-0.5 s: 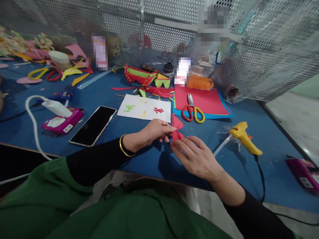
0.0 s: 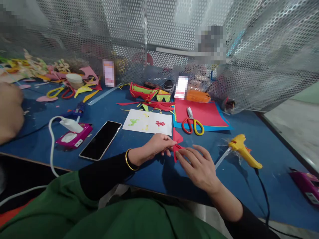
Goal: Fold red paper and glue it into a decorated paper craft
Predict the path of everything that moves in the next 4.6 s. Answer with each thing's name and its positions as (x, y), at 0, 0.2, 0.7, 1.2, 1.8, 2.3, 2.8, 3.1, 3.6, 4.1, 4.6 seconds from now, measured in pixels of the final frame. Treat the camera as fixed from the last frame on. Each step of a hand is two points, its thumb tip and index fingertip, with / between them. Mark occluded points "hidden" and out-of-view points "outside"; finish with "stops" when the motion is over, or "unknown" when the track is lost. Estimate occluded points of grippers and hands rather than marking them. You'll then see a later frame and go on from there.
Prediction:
left hand: (178, 142)/(174, 147) (173, 142)/(173, 145) (172, 159)/(174, 161) (175, 160)/(174, 162) (173, 159)/(174, 161) (173, 156)/(172, 159) (171, 154)/(171, 158) (171, 154)/(171, 157) (174, 155)/(171, 156) (172, 154)/(171, 157) (174, 159)/(175, 159)
right hand: (183, 157)/(175, 155) (182, 155)/(175, 153) (179, 160)/(176, 161) (180, 158)/(177, 160) (178, 158)/(178, 160) (178, 158)/(179, 161) (177, 158)/(180, 161) stops

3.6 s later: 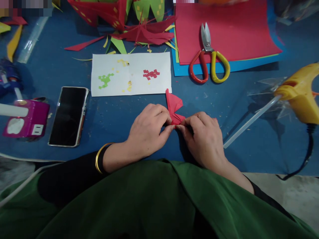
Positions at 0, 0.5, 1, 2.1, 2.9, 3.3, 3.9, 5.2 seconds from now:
left hand: (173, 124)/(169, 126) (170, 123)/(169, 127) (174, 131)/(175, 130) (171, 143)/(173, 128) (170, 142)/(173, 123) (170, 142)/(172, 123) (171, 141)/(173, 123) (173, 143)/(173, 126)
right hand: (178, 123)/(183, 128) (178, 122)/(183, 128) (179, 123)/(183, 127) (178, 146)/(178, 130) (173, 144)/(173, 128) (174, 143)/(174, 127) (173, 147)/(173, 130) (175, 147)/(175, 129)

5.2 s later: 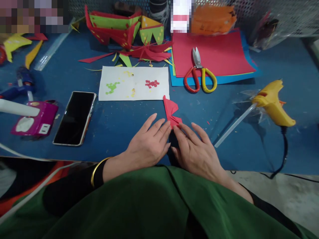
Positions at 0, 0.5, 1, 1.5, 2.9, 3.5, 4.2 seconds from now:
folded red paper cutout: (171, 113) (171, 112) (171, 112) (172, 114) (171, 114) (167, 117) (171, 103)
left hand: (171, 142)/(172, 128) (171, 143)/(172, 129) (170, 143)/(172, 128) (170, 143)/(172, 130) (156, 84)/(155, 78) (160, 90)/(161, 86) (163, 86)/(159, 84)
right hand: (173, 146)/(173, 130) (171, 147)/(172, 130) (172, 147)/(173, 130) (173, 145)/(173, 130) (166, 101)/(166, 95) (165, 104)/(168, 100) (175, 96)/(178, 95)

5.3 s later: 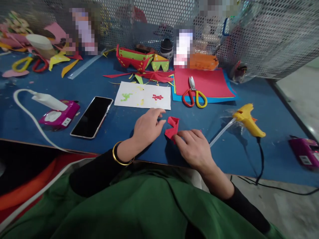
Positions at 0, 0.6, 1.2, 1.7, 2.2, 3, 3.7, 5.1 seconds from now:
left hand: (165, 122)/(167, 117) (168, 139)/(169, 138) (170, 136)/(169, 138) (170, 135)/(168, 137) (170, 134)/(170, 135) (167, 144)/(172, 137) (165, 147)/(172, 138) (164, 144)/(170, 138)
right hand: (178, 137)/(175, 138) (178, 140)/(175, 141) (177, 138)/(177, 141) (176, 137)/(179, 139) (178, 136)/(180, 135) (176, 154)/(175, 137) (174, 155)/(173, 137) (170, 155)/(170, 139)

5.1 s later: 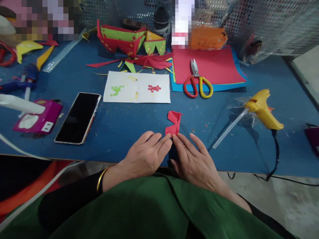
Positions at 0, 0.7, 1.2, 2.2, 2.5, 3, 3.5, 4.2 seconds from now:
left hand: (164, 146)/(171, 138) (165, 147)/(171, 139) (164, 146)/(170, 138) (163, 146)/(168, 138) (163, 146)/(169, 138) (164, 146)/(169, 138) (163, 146)/(169, 139) (177, 139)/(173, 132)
right hand: (172, 156)/(171, 138) (171, 158)/(171, 138) (170, 158)/(169, 137) (170, 157)/(170, 139) (170, 156)/(169, 138) (171, 156)/(169, 138) (174, 154)/(173, 136) (193, 150)/(189, 135)

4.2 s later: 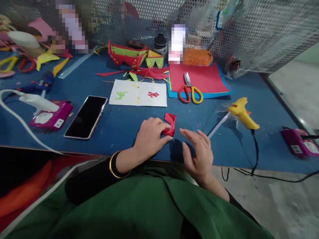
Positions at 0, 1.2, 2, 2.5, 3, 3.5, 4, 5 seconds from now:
folded red paper cutout: (170, 124) (167, 103) (169, 114) (167, 113) (167, 115) (167, 113) (167, 112) (163, 99)
left hand: (173, 137)/(170, 131) (156, 93)/(159, 94) (160, 109)/(163, 110) (158, 100)/(161, 104) (159, 114)/(160, 114) (159, 112)/(161, 112) (161, 102)/(163, 104) (163, 98)/(162, 101)
right hand: (186, 144)/(182, 130) (178, 103)/(177, 103) (177, 108)/(177, 113) (190, 100)/(187, 100) (178, 109)/(174, 110) (176, 110)/(176, 114) (180, 105)/(176, 105) (178, 97)/(177, 98)

